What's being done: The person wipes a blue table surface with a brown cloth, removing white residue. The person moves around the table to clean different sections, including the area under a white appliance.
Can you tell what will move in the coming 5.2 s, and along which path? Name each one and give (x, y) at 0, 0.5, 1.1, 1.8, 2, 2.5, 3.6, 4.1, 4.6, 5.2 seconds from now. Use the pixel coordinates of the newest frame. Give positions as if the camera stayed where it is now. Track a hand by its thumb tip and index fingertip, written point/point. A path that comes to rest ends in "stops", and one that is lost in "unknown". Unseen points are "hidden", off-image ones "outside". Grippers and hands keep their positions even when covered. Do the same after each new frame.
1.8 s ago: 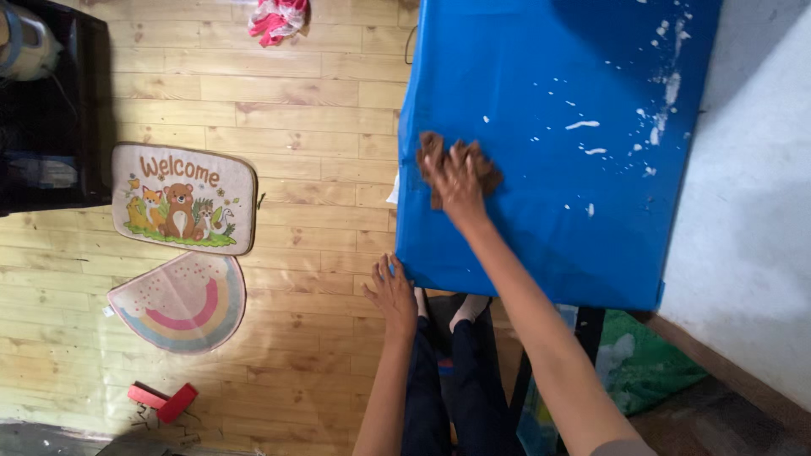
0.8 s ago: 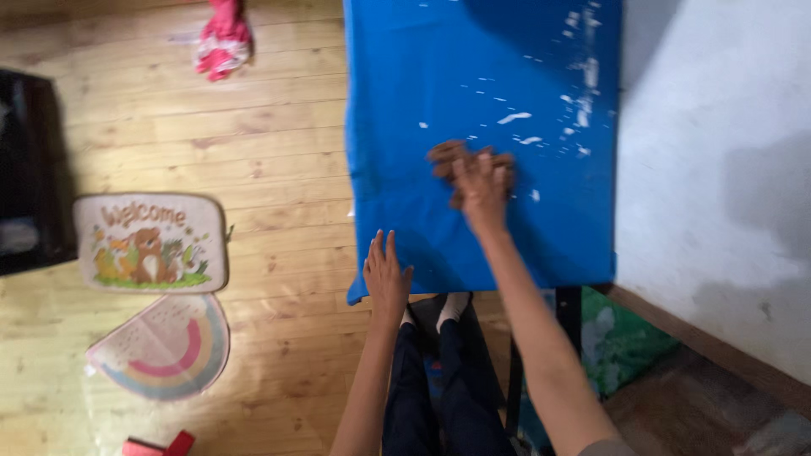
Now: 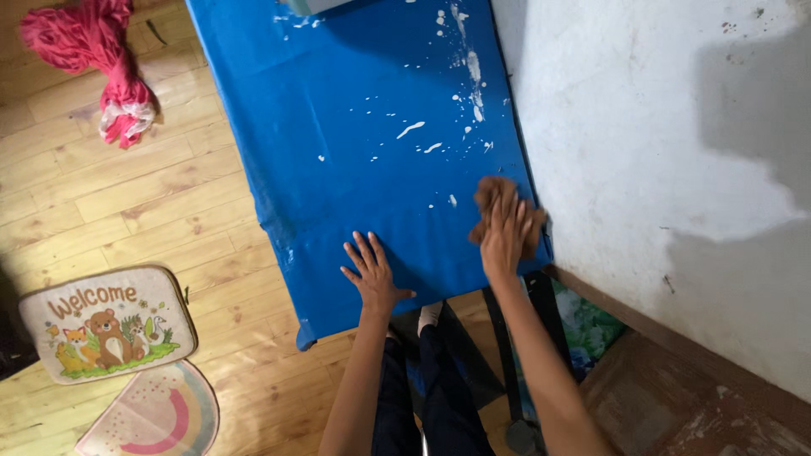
brown cloth: (507, 215) (437, 194) (492, 243) (336, 235) (441, 186) (401, 239) (307, 171) (272, 127) (245, 78) (438, 98)
left hand: (417, 295)/(367, 236) (421, 293)/(366, 233) (337, 288)/(329, 271) (333, 311)/(310, 284) (352, 280)/(308, 243) (359, 277)/(311, 237) (354, 275)/(303, 232) (338, 224)/(260, 210) stops
right hand: (489, 222)/(500, 197) (416, 202)/(418, 175) (470, 250)/(490, 231) (333, 247)/(316, 220) (428, 200)/(436, 164) (389, 253)/(382, 224) (308, 191)/(282, 171) (289, 137)/(248, 134) (249, 104)/(215, 83) (428, 125)/(423, 90)

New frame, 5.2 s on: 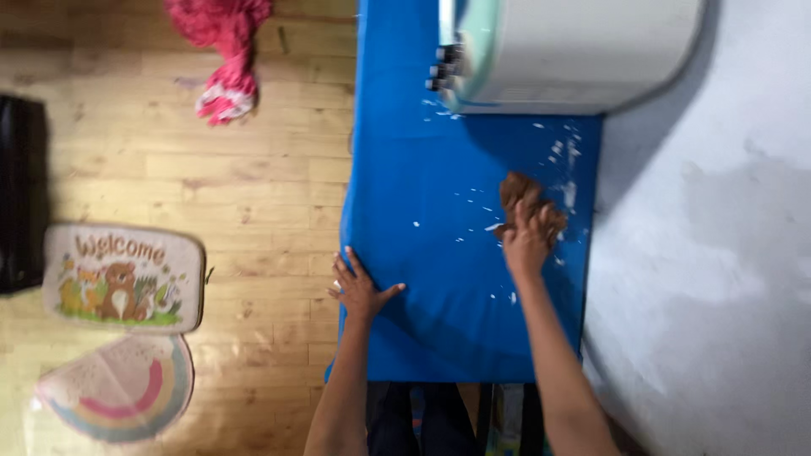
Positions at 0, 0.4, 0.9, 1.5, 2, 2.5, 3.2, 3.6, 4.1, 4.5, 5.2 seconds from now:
brown cloth: (530, 212) (503, 292) (543, 206) (576, 148) (554, 257) (574, 156) (440, 149) (570, 196) (573, 158) (576, 161) (451, 254)
left hand: (405, 287)/(344, 249) (437, 283)/(411, 240) (476, 287)/(456, 216) (477, 286)/(454, 216) (478, 286)/(456, 215) (476, 288)/(454, 218) (468, 285)/(448, 226) (477, 288)/(454, 217) (478, 286)/(453, 216) (475, 286)/(455, 215) (426, 260)/(412, 235)
right hand: (512, 229)/(520, 201) (489, 306)/(490, 281) (533, 213)/(536, 189) (547, 152)/(575, 126) (539, 262)/(555, 252) (553, 152)/(572, 140) (432, 166)/(431, 147) (557, 206)/(576, 190) (556, 164)/(575, 144) (562, 174)/(579, 155) (447, 274)/(447, 252)

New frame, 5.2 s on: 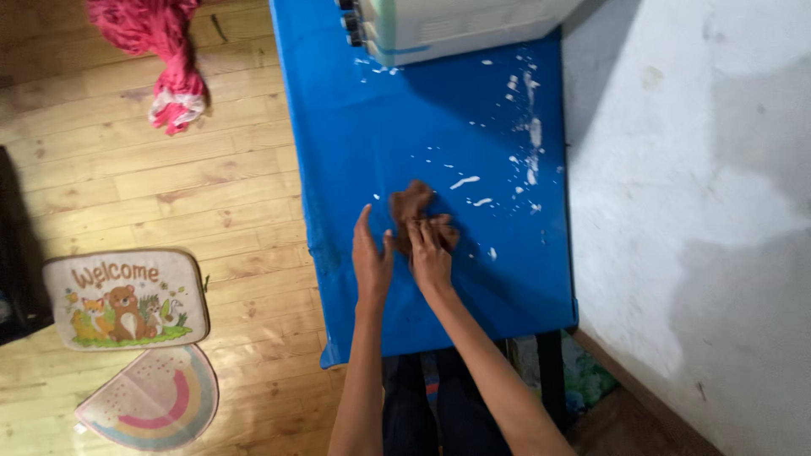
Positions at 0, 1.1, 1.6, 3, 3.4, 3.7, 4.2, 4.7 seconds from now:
brown cloth: (421, 219) (543, 152) (540, 74) (547, 180) (489, 227) (384, 230) (479, 257) (354, 202)
left hand: (387, 231)/(366, 207) (486, 217)/(451, 161) (485, 227)/(449, 162) (465, 209)/(444, 162) (377, 254)/(352, 231) (340, 287)/(309, 275) (330, 295)/(299, 283) (313, 309)/(279, 302)
right hand: (421, 241)/(415, 217) (507, 158)/(523, 129) (502, 76)/(519, 47) (528, 198)/(538, 173) (457, 241)/(468, 218) (375, 257)/(354, 235) (456, 273)/(465, 253) (352, 223)/(331, 203)

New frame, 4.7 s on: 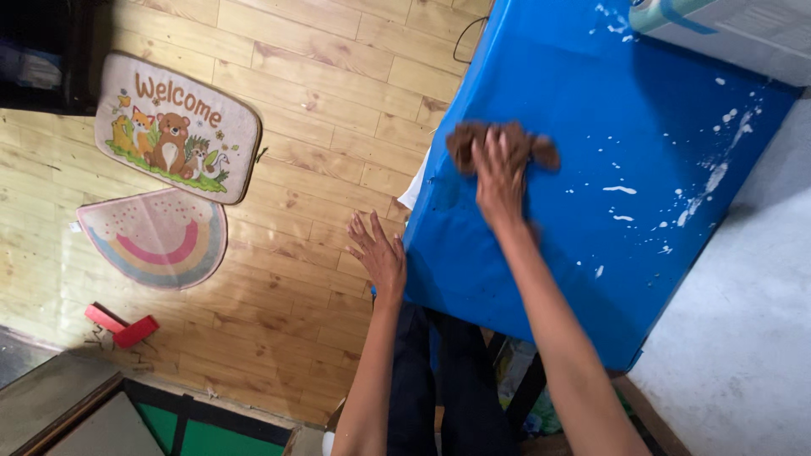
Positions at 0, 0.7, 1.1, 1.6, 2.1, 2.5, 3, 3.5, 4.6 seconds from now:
brown cloth: (499, 152) (607, 185) (613, 296) (640, 234) (647, 224) (760, 113) (607, 74) (755, 130) (531, 126)
left hand: (397, 235)/(371, 211) (453, 234)/(440, 202) (541, 256)/(542, 220) (569, 261)/(580, 228) (595, 206)/(607, 172) (589, 165)/(600, 128) (583, 164)/(584, 132) (589, 162)/(596, 128) (441, 213)/(432, 193)
right hand: (482, 171)/(476, 141) (583, 209)/(592, 182) (564, 273)/(591, 262) (615, 251)/(631, 227) (617, 234)/(636, 213) (723, 127)/(752, 94) (589, 85)/(580, 60) (713, 122)/(742, 100) (488, 156)/(488, 119)

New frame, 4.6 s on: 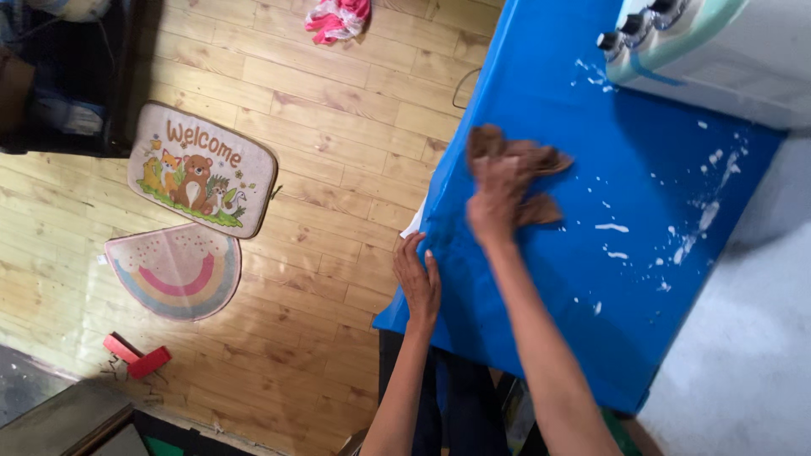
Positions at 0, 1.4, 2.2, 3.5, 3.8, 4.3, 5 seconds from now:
brown cloth: (514, 171) (669, 262) (531, 335) (450, 244) (441, 272) (440, 265) (454, 222)
left hand: (428, 253)/(420, 235) (565, 309)/(572, 274) (508, 292)/(503, 261) (380, 285)/(358, 263) (366, 273)/(344, 252) (378, 270)/(360, 247) (395, 264)/(379, 232)
right hand: (476, 199)/(474, 166) (648, 273)/(659, 246) (507, 339)/(507, 318) (414, 258)/(413, 237) (402, 288)/(404, 283) (406, 287)/(402, 267) (444, 236)/(448, 203)

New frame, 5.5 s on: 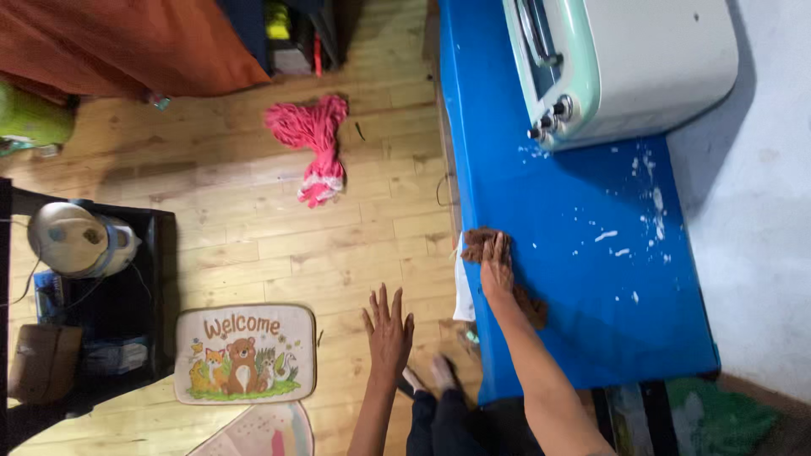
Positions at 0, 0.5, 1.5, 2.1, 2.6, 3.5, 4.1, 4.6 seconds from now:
brown cloth: (498, 270) (495, 199) (498, 179) (486, 84) (483, 126) (482, 105) (482, 89) (480, 114)
left hand: (412, 315)/(399, 289) (444, 244)/(437, 215) (465, 139)/(458, 114) (453, 124)/(445, 103) (457, 104)/(449, 83) (458, 97)/(449, 73) (453, 99)/(446, 76) (451, 97)/(445, 74)
right hand: (486, 256)/(486, 234) (495, 196)/(498, 181) (464, 185)/(495, 161) (453, 92)/(485, 66) (462, 123)/(482, 110) (478, 104)/(487, 84) (482, 88)/(487, 70) (481, 118)/(485, 97)

